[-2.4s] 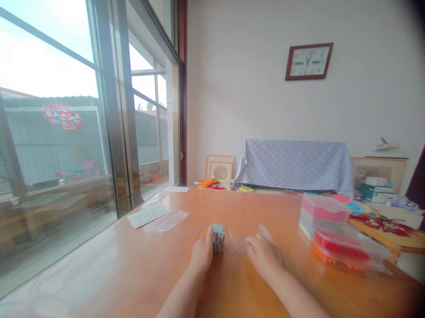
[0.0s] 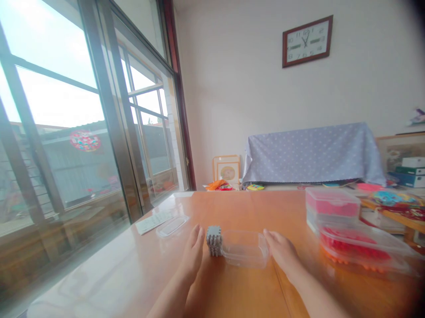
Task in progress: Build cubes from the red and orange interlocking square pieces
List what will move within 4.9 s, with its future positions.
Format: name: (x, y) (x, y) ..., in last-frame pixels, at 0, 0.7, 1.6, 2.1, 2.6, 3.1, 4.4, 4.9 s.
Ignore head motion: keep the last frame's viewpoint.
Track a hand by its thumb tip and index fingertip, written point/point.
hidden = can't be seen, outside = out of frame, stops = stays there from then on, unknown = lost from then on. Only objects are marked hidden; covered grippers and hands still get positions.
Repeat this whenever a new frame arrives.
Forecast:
gray interlocking square piece: (214, 231) (215, 231) (256, 245) (256, 247) (256, 249) (255, 252) hidden hidden
gray interlocking square piece: hidden hidden (216, 232) (216, 232) (216, 232) (216, 232) (257, 249) (257, 251)
left hand: (204, 229)/(203, 226) (213, 240)/(217, 219) (260, 256)/(255, 243) unknown

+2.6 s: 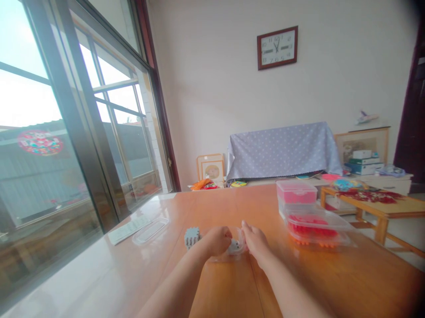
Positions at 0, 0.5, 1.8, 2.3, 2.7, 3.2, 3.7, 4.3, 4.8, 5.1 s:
gray interlocking square piece: (192, 232) (192, 232) (234, 244) (234, 245) (234, 245) (234, 245) (234, 245) (234, 245) hidden hidden
gray interlocking square piece: hidden hidden (191, 236) (191, 236) (191, 236) (191, 236) (192, 238) (202, 230) (233, 241) (234, 245)

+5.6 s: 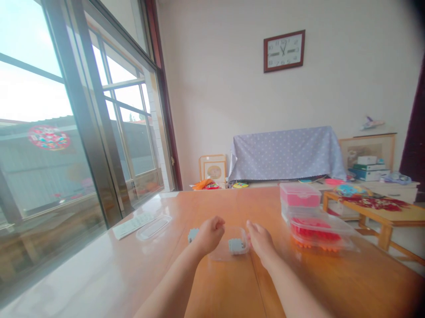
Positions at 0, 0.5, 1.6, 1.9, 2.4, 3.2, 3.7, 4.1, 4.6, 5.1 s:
gray interlocking square piece: (193, 232) (196, 236) (236, 240) (236, 245) (236, 245) (236, 245) (236, 245) (236, 245) hidden hidden
gray interlocking square piece: hidden hidden (195, 235) (195, 235) (195, 235) (195, 235) (192, 238) (191, 236) (225, 240) (225, 245)
left hand: (222, 229)/(223, 226) (194, 242)/(197, 225) (236, 249)/(234, 234) (228, 241)/(230, 235) (212, 220)/(212, 218) (171, 226)/(186, 227) (173, 224)/(189, 227) (173, 224)/(189, 227) (176, 224)/(190, 228) (177, 223)/(190, 228)
right hand: (249, 222)/(248, 235) (248, 223)/(248, 237) (249, 221)/(247, 231) (249, 220)/(248, 232) (251, 220)/(249, 231) (214, 232)/(213, 226) (194, 248)/(195, 233) (196, 243)/(197, 231) (237, 250)/(231, 234) (240, 244)/(235, 239)

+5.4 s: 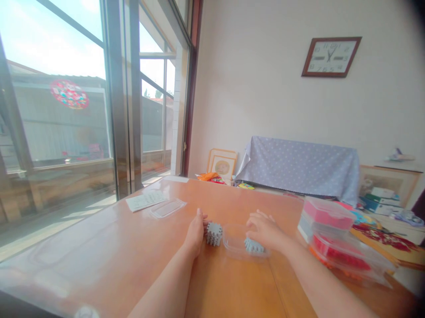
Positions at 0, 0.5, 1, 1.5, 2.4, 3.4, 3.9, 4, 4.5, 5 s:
gray interlocking square piece: (214, 229) (214, 229) (236, 228) (254, 240) (255, 246) stops
gray interlocking square piece: hidden hidden (215, 230) (215, 230) (215, 230) (231, 228) (235, 243) (236, 245) (232, 246) (231, 245)
right hand: (250, 234)/(248, 229) (215, 240)/(217, 228) (242, 237)/(240, 224) (264, 248)/(257, 232) (230, 230)/(227, 222) (233, 237)/(230, 226) (238, 237)/(235, 238) (237, 238)/(237, 241) (235, 239)/(233, 243) (228, 228)/(228, 232)

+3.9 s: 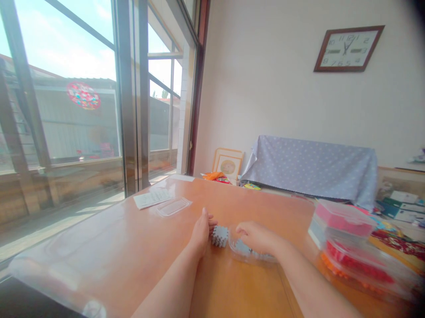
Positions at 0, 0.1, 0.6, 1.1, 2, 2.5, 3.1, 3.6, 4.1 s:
gray interlocking square piece: (220, 231) (220, 231) (220, 231) (220, 231) (241, 236) (239, 245) stops
left hand: (204, 209)/(214, 217) (204, 210)/(214, 217) (203, 209)/(213, 218) (204, 210)/(214, 218) (204, 209)/(214, 218) (204, 210)/(214, 218) (204, 209)/(214, 218) (205, 209)/(214, 218) (215, 212)/(214, 213)
right hand: (245, 239)/(241, 240) (244, 240)/(243, 244) (241, 241)/(240, 245) (235, 229)/(234, 233) (244, 244)/(244, 235) (248, 245)/(251, 251) (243, 234)/(242, 237) (267, 225)/(266, 226) unknown

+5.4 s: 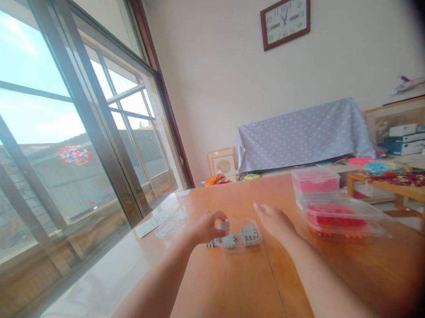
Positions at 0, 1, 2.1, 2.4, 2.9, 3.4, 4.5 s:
gray interlocking square piece: (224, 226) (229, 237) hidden hidden hidden hidden hidden
left hand: (226, 234)/(227, 222) (222, 231)/(231, 231) (228, 240)/(229, 228) (231, 242)/(230, 231) (234, 237)/(237, 242) (224, 226)/(226, 230) (228, 238)/(229, 227)
right hand: (256, 205)/(262, 220) (257, 204)/(260, 217) (256, 208)/(258, 216) stops

